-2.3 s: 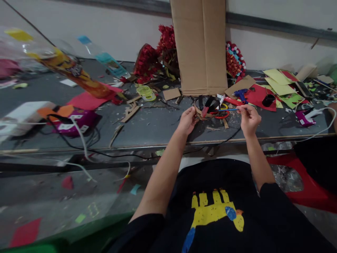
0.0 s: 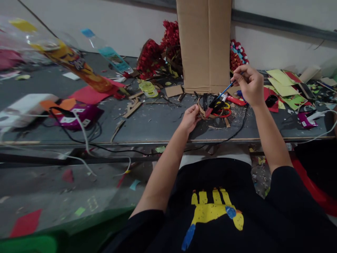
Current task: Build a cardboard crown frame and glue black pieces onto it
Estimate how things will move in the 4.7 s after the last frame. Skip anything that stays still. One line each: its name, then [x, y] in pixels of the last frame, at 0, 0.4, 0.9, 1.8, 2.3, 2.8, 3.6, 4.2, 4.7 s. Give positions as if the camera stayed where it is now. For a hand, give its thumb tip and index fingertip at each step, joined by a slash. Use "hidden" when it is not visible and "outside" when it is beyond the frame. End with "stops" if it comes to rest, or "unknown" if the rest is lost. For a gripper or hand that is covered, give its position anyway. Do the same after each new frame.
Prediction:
thin blue stick: [227, 89] [228, 88] [231, 86] [226, 91] [230, 92] [237, 85] [225, 90] [223, 84] [219, 90]
right hand: [235, 73]/[235, 72] [238, 71]/[236, 70] [239, 70]/[238, 72] [235, 77]/[233, 77] [238, 79]/[236, 79] [249, 71]/[246, 72] [231, 78]/[228, 79] [228, 70]/[226, 69] [221, 78]/[220, 78]

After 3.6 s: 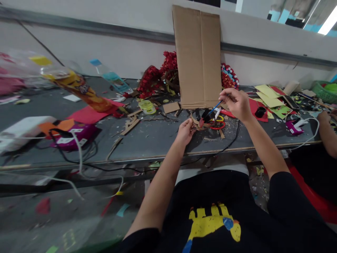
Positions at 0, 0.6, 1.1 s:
right hand: [220, 96]/[218, 96] [218, 89]/[216, 88] [212, 96]/[211, 96]

